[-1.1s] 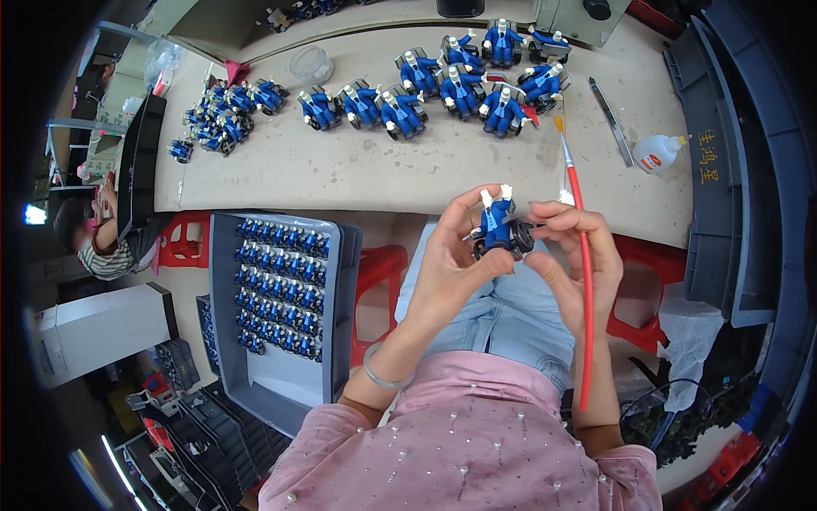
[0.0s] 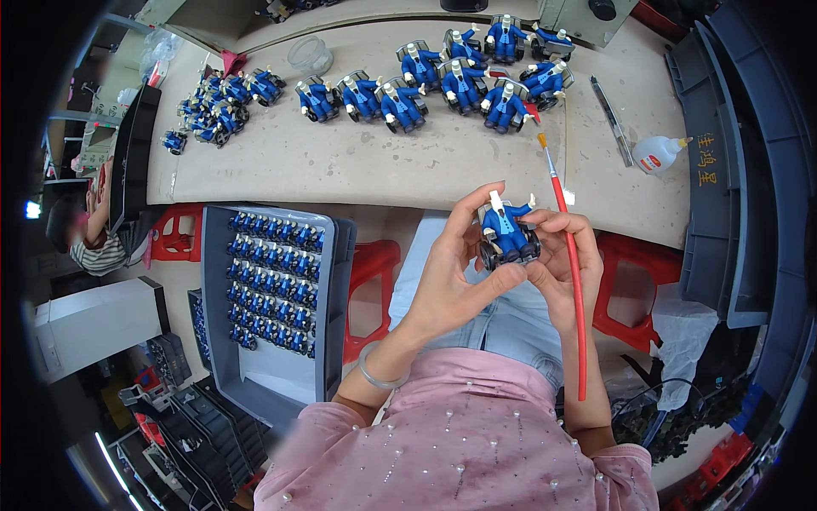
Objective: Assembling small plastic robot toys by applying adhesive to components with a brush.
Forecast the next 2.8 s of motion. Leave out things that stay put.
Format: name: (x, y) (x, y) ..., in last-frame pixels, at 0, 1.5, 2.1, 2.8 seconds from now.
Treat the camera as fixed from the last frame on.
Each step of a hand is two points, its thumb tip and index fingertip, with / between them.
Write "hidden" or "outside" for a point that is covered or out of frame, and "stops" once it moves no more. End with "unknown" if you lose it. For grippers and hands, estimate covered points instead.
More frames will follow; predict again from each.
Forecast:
blue and white wheeled toy figure: (507, 234) (508, 223) (465, 152) (465, 152)
red-handled brush: (573, 259) (578, 257) (598, 226) (595, 231)
left hand: (529, 274)/(495, 187) (505, 261)/(506, 183) (463, 193)/(450, 117) (471, 195)/(431, 112)
right hand: (520, 269)/(545, 225) (526, 251)/(554, 219) (563, 191)/(580, 175) (566, 192)/(577, 181)

